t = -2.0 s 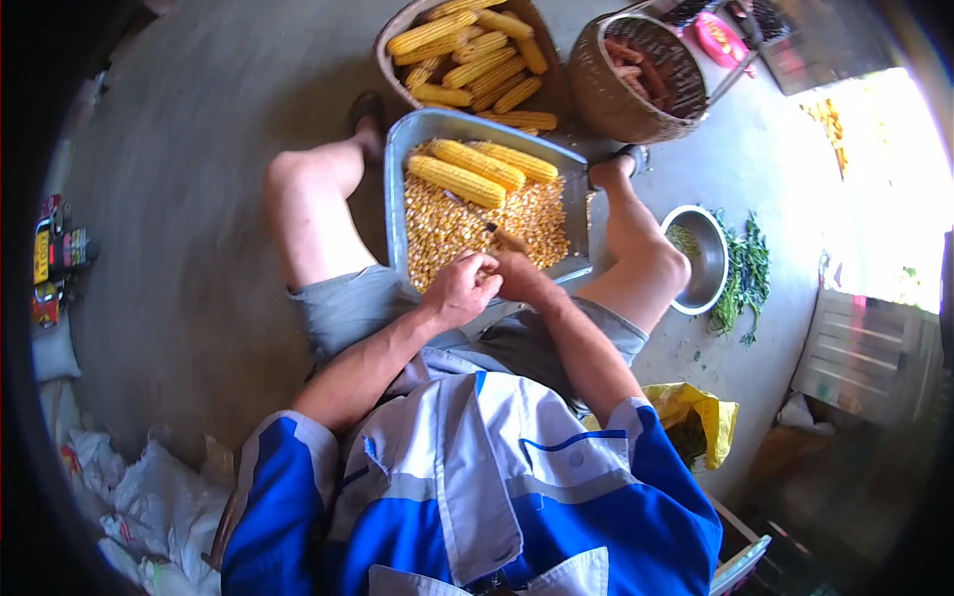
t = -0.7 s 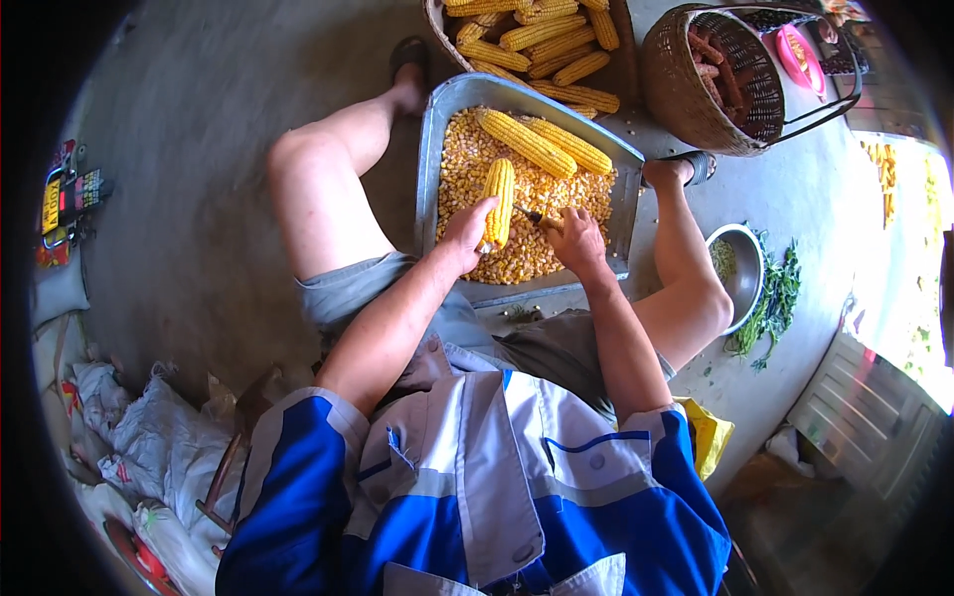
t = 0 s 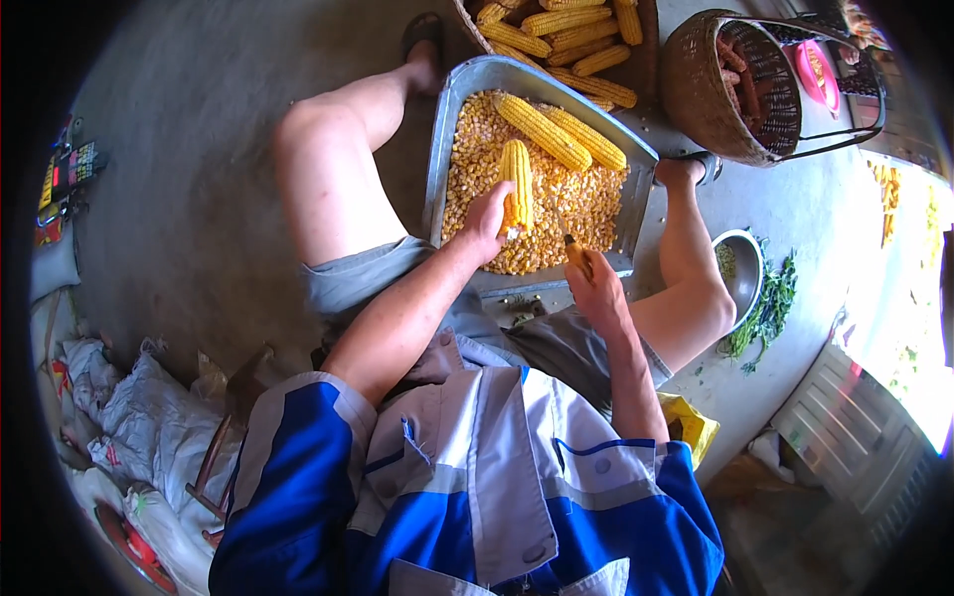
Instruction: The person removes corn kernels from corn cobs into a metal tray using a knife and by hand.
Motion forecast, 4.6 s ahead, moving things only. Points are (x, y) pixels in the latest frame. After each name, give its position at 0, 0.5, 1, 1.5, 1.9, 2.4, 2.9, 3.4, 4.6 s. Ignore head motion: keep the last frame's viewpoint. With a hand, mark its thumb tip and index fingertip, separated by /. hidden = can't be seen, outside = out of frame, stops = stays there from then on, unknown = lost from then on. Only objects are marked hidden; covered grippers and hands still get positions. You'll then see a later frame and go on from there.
narrow knife with wooden handle: (569, 241) (558, 295) (550, 303) (546, 304) (547, 302) (542, 304) (536, 281) (535, 253) (531, 234)
left hand: (511, 183)/(523, 191) (511, 177)/(520, 183) (509, 180)/(525, 189) (512, 182)/(526, 191) (511, 181)/(530, 193) (504, 186)/(522, 202) (502, 190)/(512, 207) (507, 187)/(506, 198) (499, 181)/(516, 191)
right hand: (569, 270)/(578, 260) (558, 342)/(574, 315) (554, 354)/(570, 321) (550, 356)/(566, 324) (551, 353)/(568, 322) (542, 348)/(550, 316) (535, 320)/(545, 290) (529, 288)/(542, 259) (531, 260)/(537, 258)

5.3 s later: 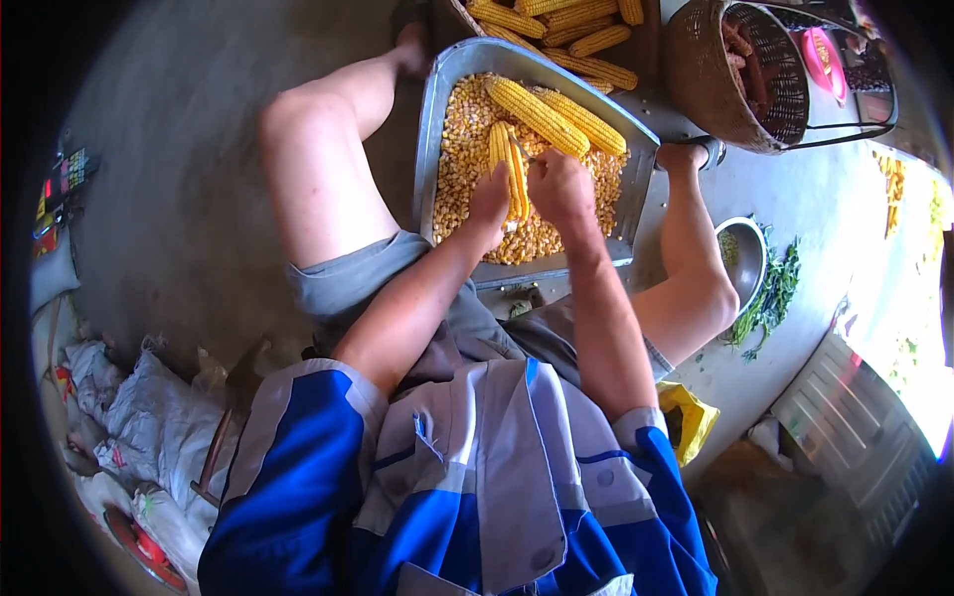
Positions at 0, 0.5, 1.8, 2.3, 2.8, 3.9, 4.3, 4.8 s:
narrow knife with wooden handle: (531, 162) (530, 154) (541, 282) (529, 274) (528, 248) (513, 185) (524, 153) (543, 262)
left hand: (503, 166)/(520, 174) (493, 160)/(516, 173) (492, 155)/(517, 168) (488, 158)/(505, 172) (489, 159)/(500, 175) (491, 157)/(509, 165) (494, 161)/(511, 172) (483, 151)/(508, 159)
right hand: (535, 165)/(539, 165) (537, 157)/(539, 161) (552, 320)/(556, 296) (532, 309)/(540, 283) (533, 273)/(538, 263) (514, 204)/(518, 202) (530, 157)/(532, 157) (552, 295)/(562, 274)

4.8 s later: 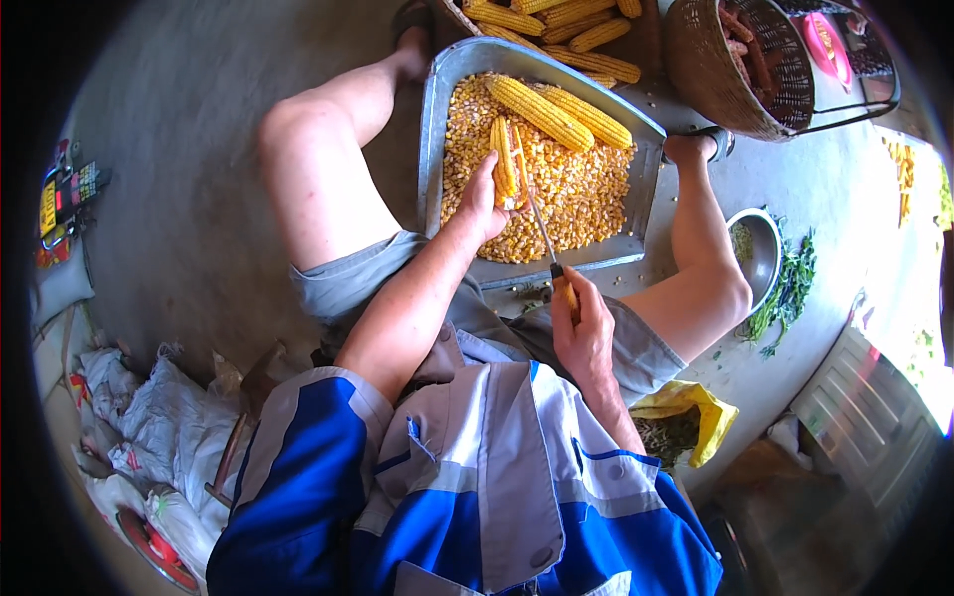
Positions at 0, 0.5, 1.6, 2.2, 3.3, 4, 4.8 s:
narrow knife with wooden handle: (553, 262) (546, 274) (553, 283) (550, 280) (530, 240) (526, 209) (542, 182)
right hand: (563, 296)/(572, 275) (553, 315)/(562, 286) (561, 320)/(573, 293) (556, 318)/(563, 291) (538, 267)/(542, 251) (529, 234)/(533, 223) (529, 142)/(536, 145)

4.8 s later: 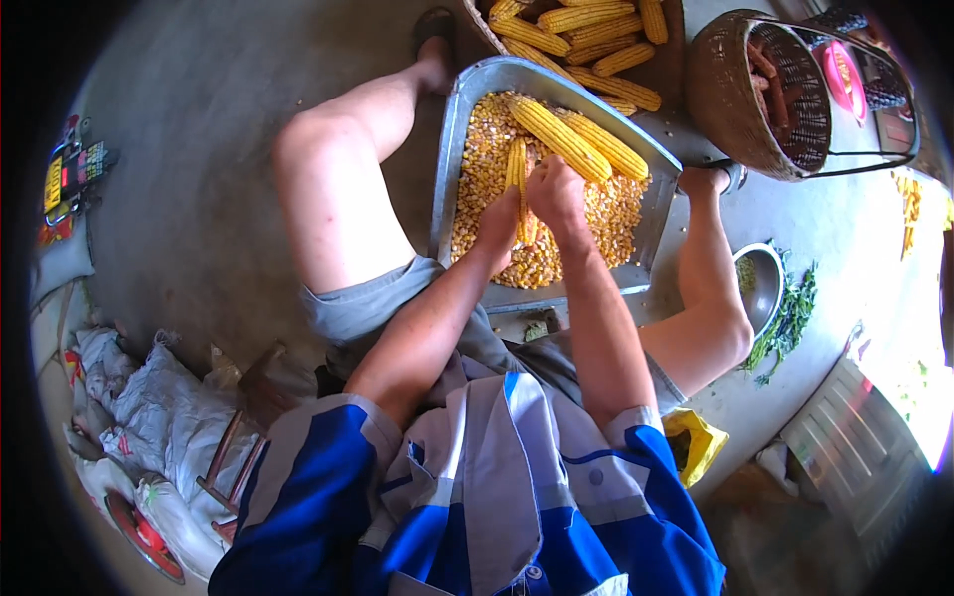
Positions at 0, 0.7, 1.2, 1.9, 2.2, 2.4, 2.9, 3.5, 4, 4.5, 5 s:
yellow corn cob: (520, 188) (520, 192) (531, 235) (515, 237) (531, 248) (533, 245) (535, 245) (529, 240) (538, 245) (534, 245) (536, 232)
narrow knife with wooden handle: (550, 210) (561, 189) hidden hidden hidden hidden hidden hidden hidden hidden hidden
left hand: (511, 183)/(526, 193) (505, 182)/(527, 193) (529, 267)/(523, 238) (530, 282)/(527, 253) (536, 295)/(535, 265) (538, 298)/(536, 265) (538, 288)/(538, 259) (535, 282)/(537, 256) (537, 281)/(535, 261) (533, 280)/(536, 261) (535, 268)/(541, 248)
right hand: (539, 167)/(545, 170) (566, 197)/(570, 189) (588, 181)/(565, 186) (567, 164)/(548, 175) (597, 178)/(569, 177) (590, 171)/(563, 183) (604, 172)/(570, 188) (581, 178)/(570, 164) (609, 174)/(588, 176) (578, 186)/(559, 194) (551, 204)/(543, 185)

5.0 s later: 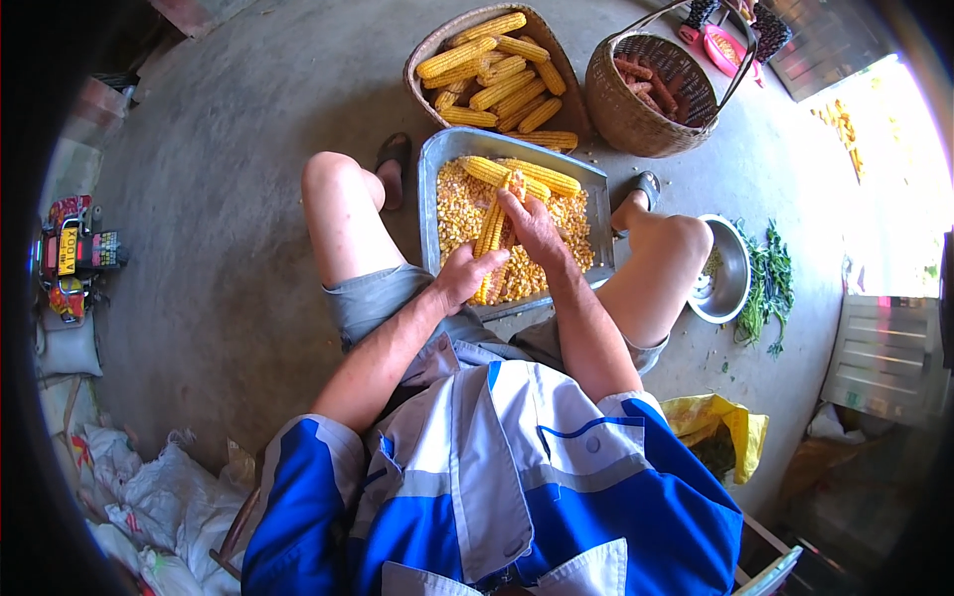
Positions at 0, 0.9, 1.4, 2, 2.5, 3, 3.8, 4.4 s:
yellow corn cob: (498, 232) (499, 221) (498, 213) (493, 211) (501, 206) (498, 210) (494, 204) (490, 205)
left hand: (501, 253)/(505, 245) (499, 262)/(485, 242) (501, 255)/(490, 236) (504, 259)/(490, 224) stops
right hand: (504, 210)/(496, 202) (498, 201)/(500, 212) (494, 203)/(497, 209) (483, 211)/(487, 217) (502, 216)/(500, 208) (489, 221)/(491, 220) (490, 230)/(489, 223) (482, 229)/(486, 222)

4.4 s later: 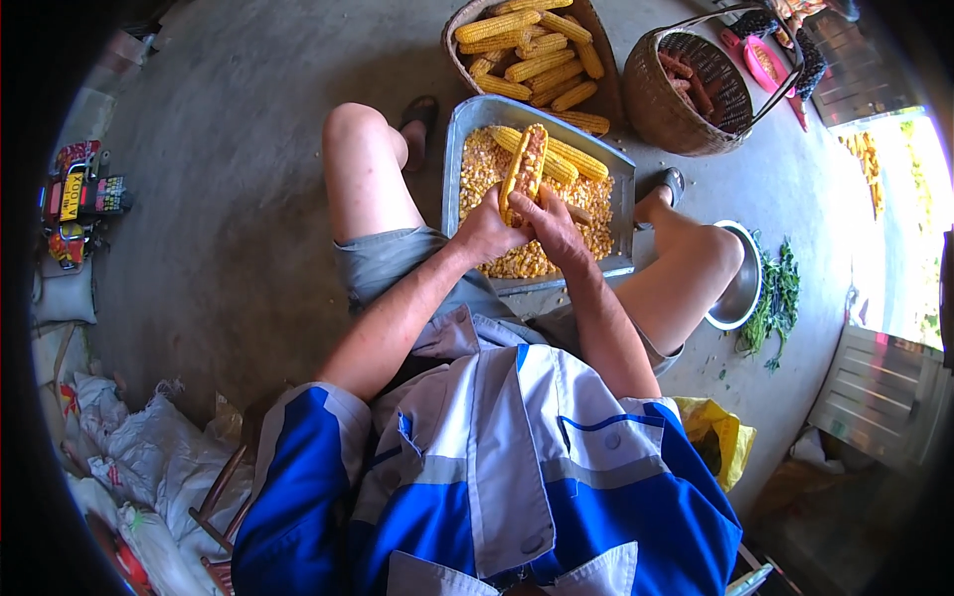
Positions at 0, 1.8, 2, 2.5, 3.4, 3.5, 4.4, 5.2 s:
yellow corn cob: (523, 177) (540, 204) (534, 204) (542, 215) (555, 211) (555, 215) (536, 205) (533, 205)
left hand: (531, 231)/(521, 196) (534, 213)/(535, 222) (519, 199)/(532, 216) (532, 213)/(539, 232) (530, 209)/(531, 237) (540, 214)/(537, 241) (547, 197)/(536, 209) (517, 173)/(523, 179)
right hand: (513, 201)/(517, 194) (542, 187)/(539, 182) (547, 176)/(536, 182) (552, 174)/(540, 181) (575, 170)/(561, 171) (578, 172)/(567, 173) (527, 236)/(526, 215) (523, 239)/(517, 226)

